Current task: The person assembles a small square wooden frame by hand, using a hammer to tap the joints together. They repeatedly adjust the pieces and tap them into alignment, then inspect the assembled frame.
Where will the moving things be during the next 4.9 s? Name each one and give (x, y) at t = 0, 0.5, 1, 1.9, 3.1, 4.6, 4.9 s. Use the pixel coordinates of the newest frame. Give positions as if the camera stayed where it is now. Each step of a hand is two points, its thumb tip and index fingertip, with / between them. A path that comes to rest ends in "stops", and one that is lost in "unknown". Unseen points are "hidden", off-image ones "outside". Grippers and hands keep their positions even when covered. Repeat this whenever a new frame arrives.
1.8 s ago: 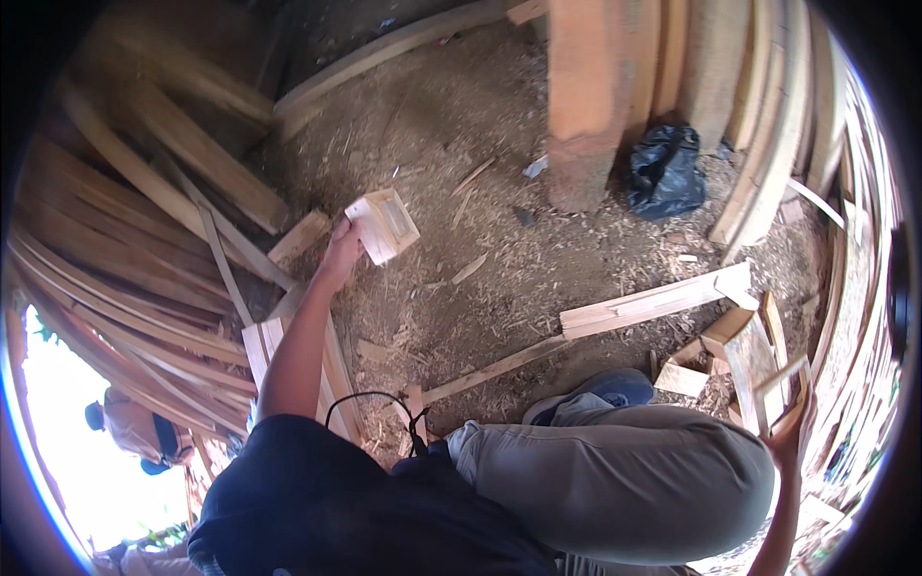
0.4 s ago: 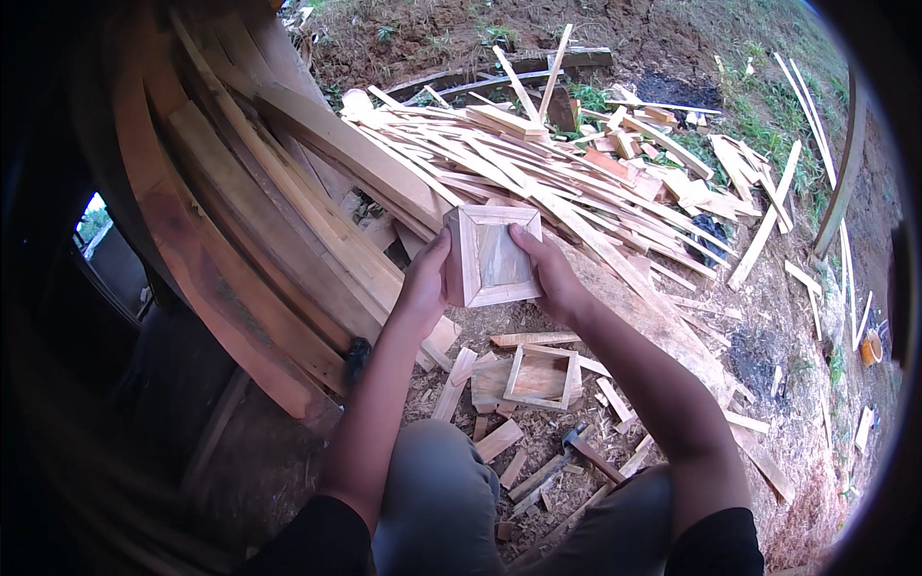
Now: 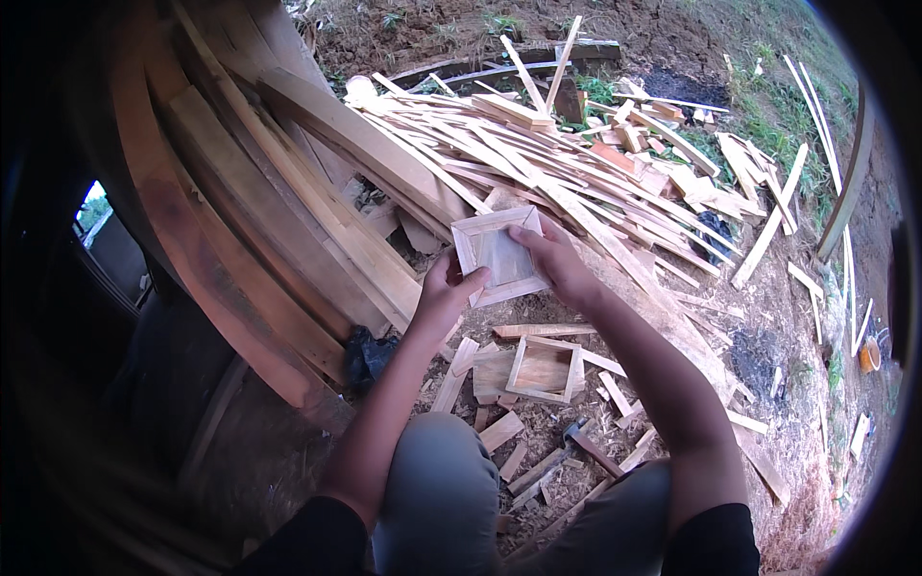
small square wooden box with mitered rim: (500, 256) (503, 259) (502, 263) (751, 398) hidden (780, 274) (651, 230)
left hand: (488, 271)/(476, 246) (485, 271)/(480, 253) (477, 269)/(478, 263) (660, 262)/(661, 258) (603, 411)/(625, 397) (705, 216)/(725, 242) (635, 218)/(633, 211)
right hand: (514, 233)/(505, 220) (528, 242)/(511, 232) (527, 241)/(510, 242) (768, 404)/(752, 399) unknown

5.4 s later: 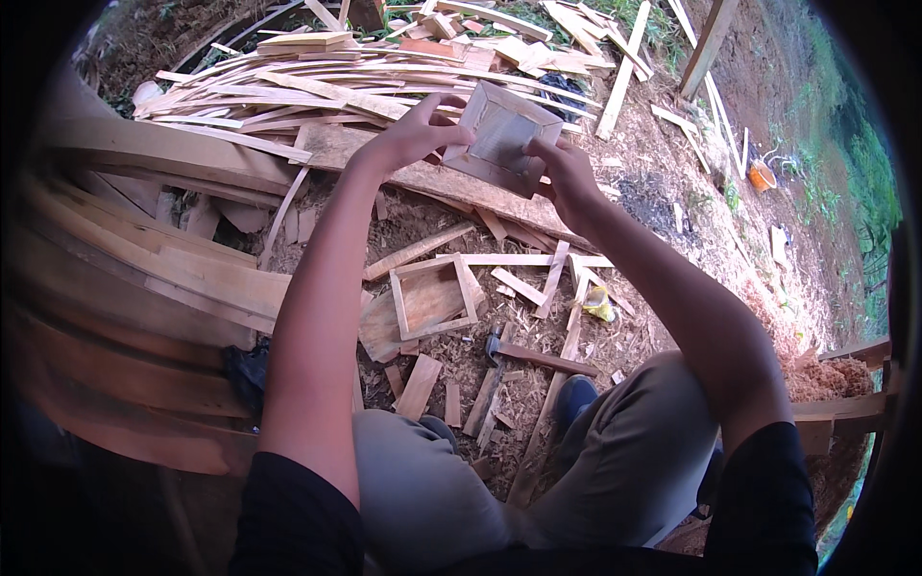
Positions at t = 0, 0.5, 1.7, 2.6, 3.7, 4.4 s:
small square wooden box with mitered rim: (503, 138) (493, 140) (487, 116) (478, 113) (499, 145) (500, 154)
left hand: (476, 133)/(462, 107) (464, 139)/(456, 123) (463, 106)/(434, 71) (460, 103)/(425, 72) (489, 117)/(471, 101) (497, 145)/(481, 126)
right hand: (526, 143)/(522, 147) (517, 145)/(516, 137) (501, 171)/(497, 159) (497, 168)/(488, 156) (533, 145)/(528, 145) (531, 124)/(511, 138)

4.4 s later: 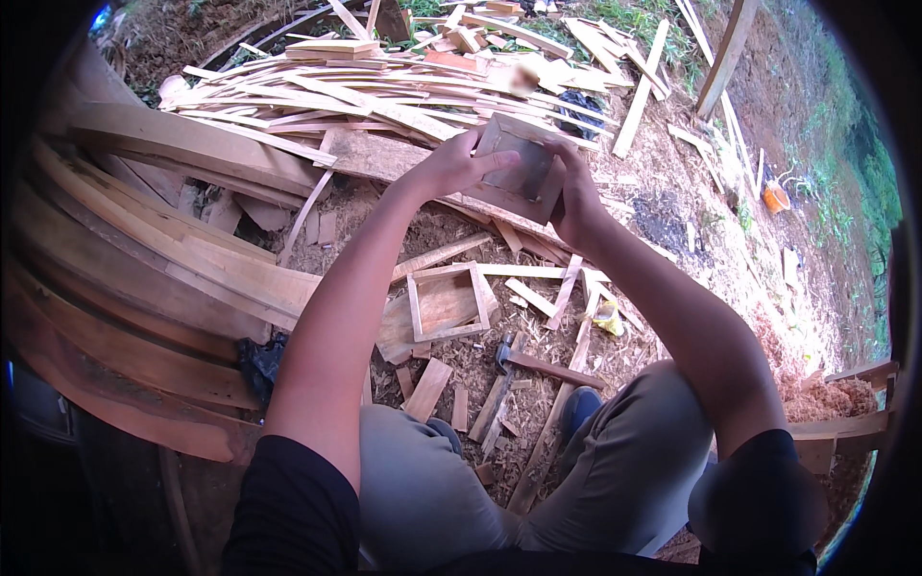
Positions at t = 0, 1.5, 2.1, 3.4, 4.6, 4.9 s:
left hand: (516, 158)/(502, 140) (494, 164)/(497, 161) (494, 167)/(497, 158) (491, 165)/(497, 158) (494, 162)/(487, 170) (493, 151)/(487, 176)
right hand: (548, 139)/(529, 152) (545, 143)/(533, 156) (544, 144)/(533, 157) (547, 156)/(532, 168) (545, 158)/(546, 170) (543, 158)/(546, 170)

